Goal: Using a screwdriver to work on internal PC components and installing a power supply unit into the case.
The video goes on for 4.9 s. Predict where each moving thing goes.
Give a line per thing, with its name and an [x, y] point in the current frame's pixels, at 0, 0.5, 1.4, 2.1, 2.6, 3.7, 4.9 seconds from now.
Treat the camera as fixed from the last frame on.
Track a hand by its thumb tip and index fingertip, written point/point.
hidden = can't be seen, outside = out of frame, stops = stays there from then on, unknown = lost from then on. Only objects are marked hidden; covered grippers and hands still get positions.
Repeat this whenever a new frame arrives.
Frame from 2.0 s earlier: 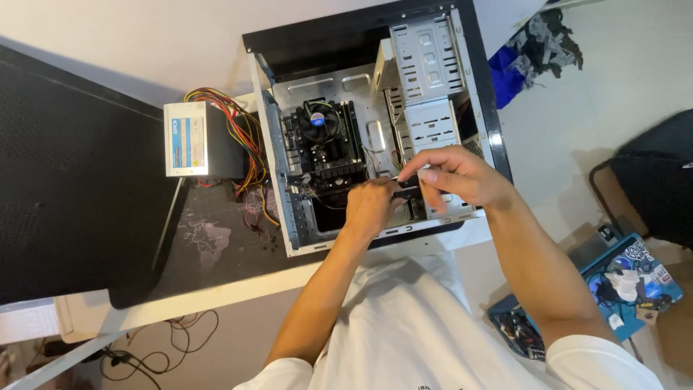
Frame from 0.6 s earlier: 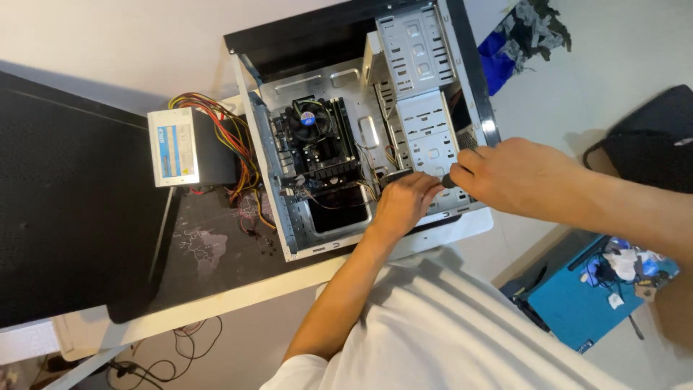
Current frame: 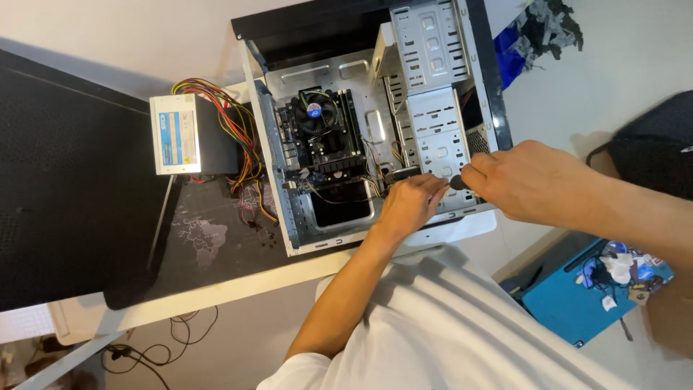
left hand: [446, 188]/[447, 181] [445, 188]/[447, 182] [446, 187]/[446, 181] [475, 184]/[476, 189] [474, 184]/[472, 190] [484, 185]/[477, 193] [426, 225]/[402, 188]
right hand: [502, 181]/[484, 180] [499, 187]/[485, 182] [482, 189]/[487, 180] [497, 192]/[490, 184] [490, 187]/[490, 181] [487, 189]/[490, 183] [478, 195]/[485, 188]

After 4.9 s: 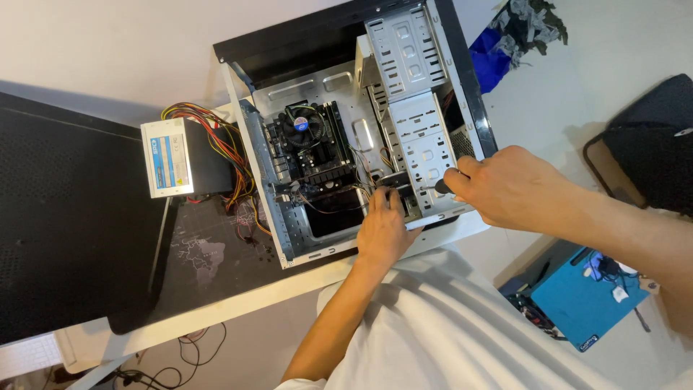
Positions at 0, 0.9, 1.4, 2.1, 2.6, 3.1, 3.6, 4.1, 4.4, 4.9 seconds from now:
screwdriver with dark green handle: [443, 186] [444, 187] [444, 187] [456, 183] [533, 122] [477, 145] [477, 145] [475, 148] stops
left hand: [418, 228]/[393, 193] [423, 228]/[395, 187] [424, 229]/[395, 187] [426, 226]/[395, 186] [427, 229]/[401, 192] [317, 248]/[318, 247] [268, 263]/[259, 260] [264, 261]/[264, 258] [265, 256]/[262, 254] [266, 247]/[263, 248]
right hand: [464, 195]/[470, 187] [459, 199]/[470, 183] [457, 199]/[471, 183] [464, 199]/[472, 183] [571, 130]/[572, 145] [512, 138]/[516, 157] [509, 139]/[518, 155] [506, 142]/[520, 161] [506, 143]/[516, 164] [506, 145]/[515, 163]

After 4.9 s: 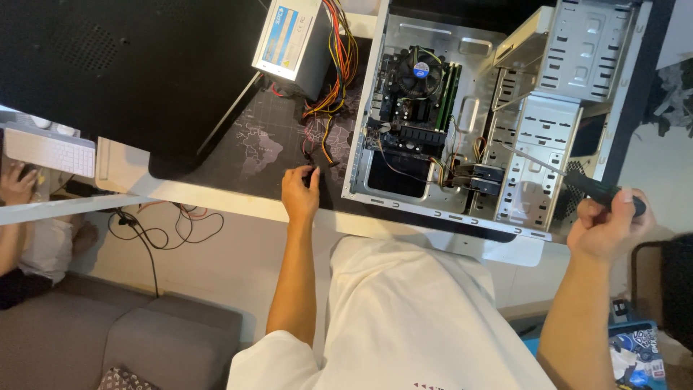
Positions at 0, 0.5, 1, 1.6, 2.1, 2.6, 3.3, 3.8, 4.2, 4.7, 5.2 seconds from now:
screwdriver with dark green handle: [580, 183] [579, 185] [545, 216] [544, 214] [546, 218] [596, 228] [618, 219] [612, 216] [610, 214] [589, 200] [578, 202]
small metal screw: [315, 170] [368, 172] [450, 175] [456, 175] [464, 179] [491, 185] [520, 202] [524, 200] [527, 198] hidden hidden
left hand: [316, 170]/[312, 169] [324, 152]/[331, 159] [449, 176]/[454, 181] [450, 173]/[456, 177] [461, 176]/[461, 178] [463, 172]/[468, 170] [481, 219]/[471, 182] [482, 218]/[471, 181] [493, 216]/[493, 185] [537, 207]/[562, 182] [536, 206]/[545, 198]
right hand: [621, 193]/[615, 216] [620, 193]/[611, 209] [596, 224]/[579, 227] [592, 222]/[574, 227] [590, 229]/[578, 228] [647, 247]/[641, 236] [632, 226]/[659, 222] [624, 222]/[651, 219] [620, 227]/[634, 214] [631, 225]/[602, 204] [607, 236]/[595, 214]

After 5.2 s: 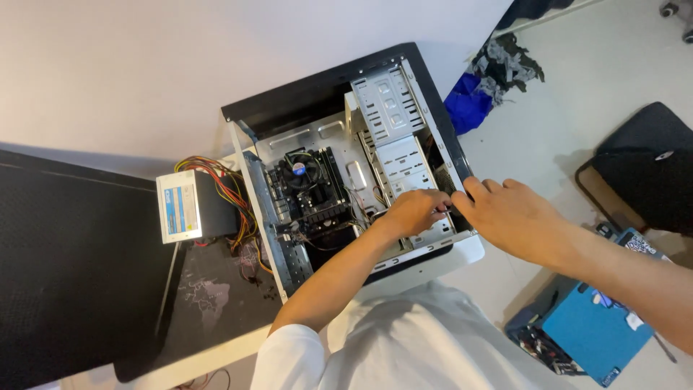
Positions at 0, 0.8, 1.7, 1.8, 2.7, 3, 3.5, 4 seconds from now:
left hand: [443, 218]/[445, 208] [436, 216]/[435, 212] [432, 218]/[441, 211] [433, 217]/[441, 212] [442, 189]/[440, 214] [444, 188]/[441, 214] [445, 183]/[441, 214] [446, 182]/[440, 217]
right hand: [488, 220]/[471, 208] [490, 219]/[462, 215] [509, 207]/[484, 199] [513, 207]/[487, 202] [501, 213]/[475, 210] [484, 216]/[477, 203] [472, 220]/[486, 202] [481, 216]/[483, 194]

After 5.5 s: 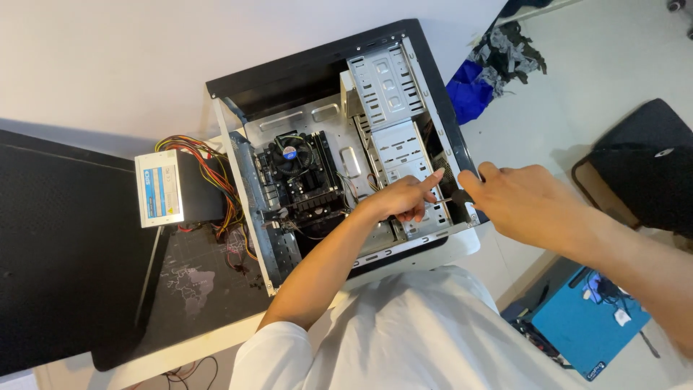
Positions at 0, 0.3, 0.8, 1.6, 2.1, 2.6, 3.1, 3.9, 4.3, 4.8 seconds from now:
right hand: [484, 205]/[482, 190] [492, 200]/[486, 190] [473, 209]/[482, 188] [479, 204]/[483, 189] [480, 205]/[481, 189] [477, 205]/[482, 184] [474, 206]/[481, 188] [474, 205]/[480, 184] [471, 203]/[483, 184] [466, 208]/[485, 186]

